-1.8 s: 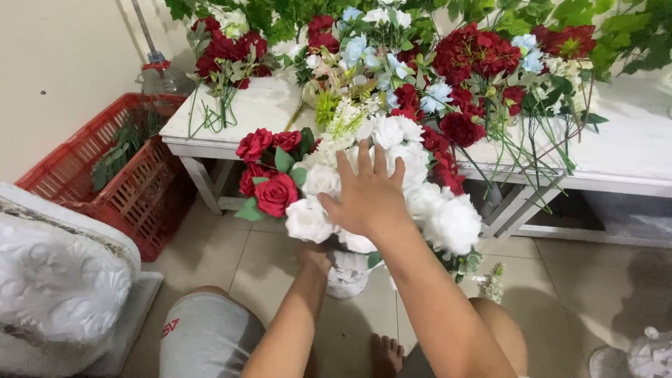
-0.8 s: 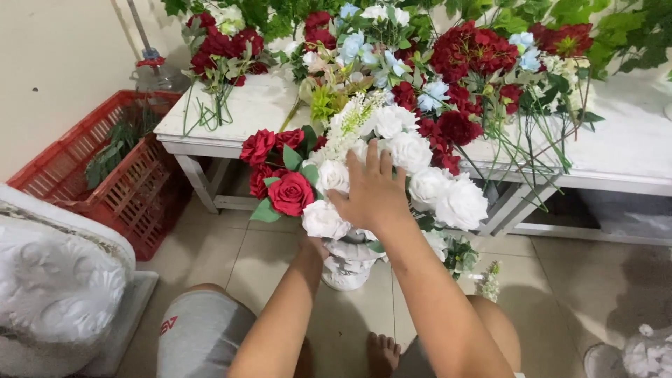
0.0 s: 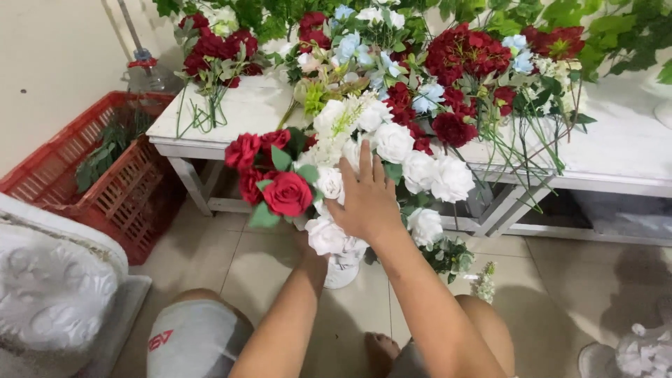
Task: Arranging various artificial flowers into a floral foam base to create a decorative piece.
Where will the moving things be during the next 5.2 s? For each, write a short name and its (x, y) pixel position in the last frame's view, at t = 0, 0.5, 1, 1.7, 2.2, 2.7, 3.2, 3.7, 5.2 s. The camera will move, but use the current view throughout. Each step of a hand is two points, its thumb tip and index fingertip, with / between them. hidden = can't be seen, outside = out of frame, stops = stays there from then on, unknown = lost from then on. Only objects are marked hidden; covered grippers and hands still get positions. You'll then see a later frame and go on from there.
red rose bunch with green leaves: (269, 173) (265, 176) (273, 174) (249, 166) stops
white rose bunch: (368, 176) (358, 175) (355, 180) (346, 175) (346, 175) (356, 169) (352, 168) (351, 169) (346, 161)
white and green blossom sprig: (342, 126) (342, 126) (342, 126) (332, 91) (325, 118) (314, 106) (231, 102) (281, 107) (289, 97)
left hand: (261, 222)/(259, 219) (238, 163)/(237, 163) (214, 130)/(213, 125) (344, 108)/(321, 99) (318, 105)/(300, 87) (353, 167)/(355, 145) (303, 162)/(306, 142) (347, 157)/(347, 135) (331, 133)/(324, 105)
right hand: (332, 197)/(348, 160) (324, 195)/(343, 157) (333, 167)/(355, 134) (346, 131)/(352, 115) (357, 124)/(360, 126) (364, 152)/(365, 135) (397, 161)/(400, 158) (360, 157)/(357, 145) (363, 146)/(356, 130)

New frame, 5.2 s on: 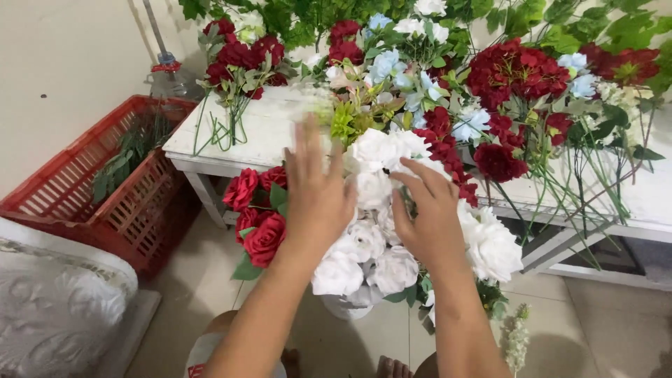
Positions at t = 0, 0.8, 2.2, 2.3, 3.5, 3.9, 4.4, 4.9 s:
white rose bunch: (374, 210) (393, 211) (385, 211) (382, 211) (363, 222) stops
white and green blossom sprig: (313, 131) (319, 164) stops
dark red peony bunch: (244, 61) (244, 61) (244, 61) (244, 61) (244, 61) (244, 61) (227, 53) (231, 55)
left hand: (359, 179)/(352, 147) (381, 195)/(394, 170) (376, 200)/(389, 178) (374, 209)/(386, 185) (255, 131)/(262, 119) (205, 86)/(205, 77) (189, 76)/(186, 66) (186, 83)/(187, 78)
right hand: (394, 194)/(388, 176) (421, 190)/(436, 161) (389, 202)/(387, 167) (388, 213)/(384, 180) (296, 136)/(287, 97) (225, 81)/(220, 57) (199, 65)/(205, 57) (212, 87)/(218, 83)

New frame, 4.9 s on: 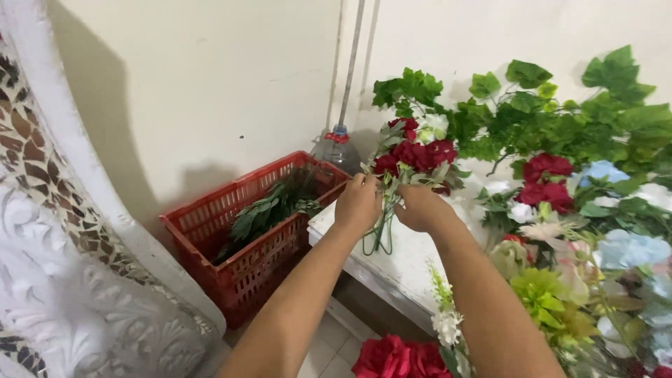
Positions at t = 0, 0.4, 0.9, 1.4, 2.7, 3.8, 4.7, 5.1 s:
light blue peony stem: hidden (373, 162) (372, 160) (426, 124) outside hidden hidden hidden
cream and dark red flower stem: (430, 130) (434, 127) (429, 131) (498, 135) (552, 250) stops
dark red peony bunch: (414, 160) (416, 156) (412, 160) (391, 174) (406, 207) stops
left hand: (375, 194)/(376, 186) (352, 212)/(350, 206) (360, 186)/(364, 192) (411, 180)/(409, 179) outside unknown
right hand: (396, 204)/(400, 197) (392, 210)/(396, 202) (397, 203)/(401, 196) (424, 159)/(410, 162) outside unknown

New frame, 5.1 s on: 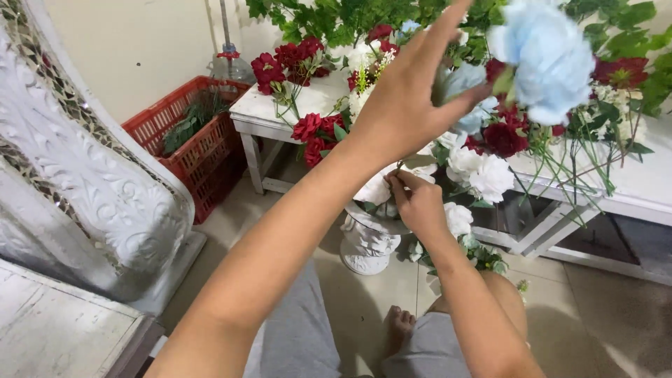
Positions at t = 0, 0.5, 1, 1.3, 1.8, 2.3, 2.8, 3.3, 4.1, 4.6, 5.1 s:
light blue peony stem: (525, 73) (505, 82) (472, 97) (458, 103) (421, 125) (410, 143) hidden hidden (382, 143) (384, 150) (383, 160)
left hand: (488, 98)/(464, 0) (450, 99)/(485, 52) (426, 113)/(452, 83) (415, 124)/(434, 96) (406, 133)/(411, 99) (395, 153)/(399, 132) (399, 121)/(411, 111) (395, 134)/(407, 129) (370, 214)/(365, 218) (381, 208)/(374, 220) (383, 210)/(378, 218)
right hand: (394, 183)/(392, 177) (392, 183)/(390, 176) (404, 180)/(405, 185) (452, 113)/(477, 88) (415, 126)/(417, 105) (403, 138)/(403, 126) (390, 152)/(388, 132) (395, 162)/(389, 145) (411, 149)/(389, 115) (387, 157)/(383, 128) (375, 169)/(381, 142)

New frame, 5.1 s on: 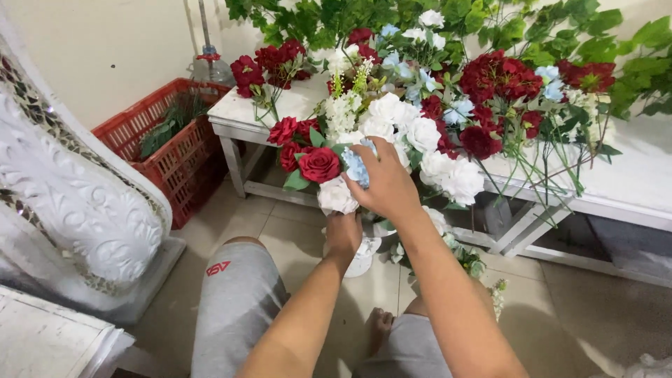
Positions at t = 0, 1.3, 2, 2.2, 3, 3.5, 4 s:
light blue peony stem: (357, 164) (360, 156) (376, 141) (352, 131) (363, 153) (363, 144) (365, 145)
left hand: (360, 213)/(355, 221) (350, 212)/(347, 209) (348, 186)/(344, 175) (348, 152)/(347, 149) (354, 137)/(352, 140) (346, 125)/(350, 118) (351, 144)/(350, 141)
right hand: (346, 174)/(352, 147) (354, 160)/(363, 132) (375, 151)/(391, 114) (357, 134)/(380, 108) (369, 155)/(365, 143) (393, 136)/(391, 125) (381, 147)/(377, 146)

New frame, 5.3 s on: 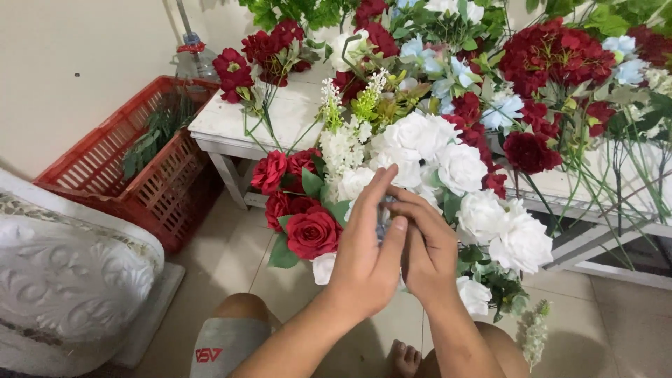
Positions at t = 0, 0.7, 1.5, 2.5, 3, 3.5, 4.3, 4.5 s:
light blue peony stem: (384, 218) (389, 227) (389, 226) (390, 232) (396, 225) (393, 225) (405, 228) (411, 233)
left hand: (399, 224)/(392, 172) (381, 237)/(384, 236) (385, 239)/(378, 199) (387, 244)/(386, 206) (376, 245)/(384, 199) (412, 255)/(400, 173) (404, 234)/(397, 185) (408, 241)/(404, 192)
right hand: (401, 223)/(384, 212) (401, 227)/(385, 200) (384, 252)/(386, 189) (406, 211)/(389, 202) (377, 223)/(394, 195) (378, 228)/(393, 194) (418, 229)/(408, 222) (443, 223)/(423, 213)

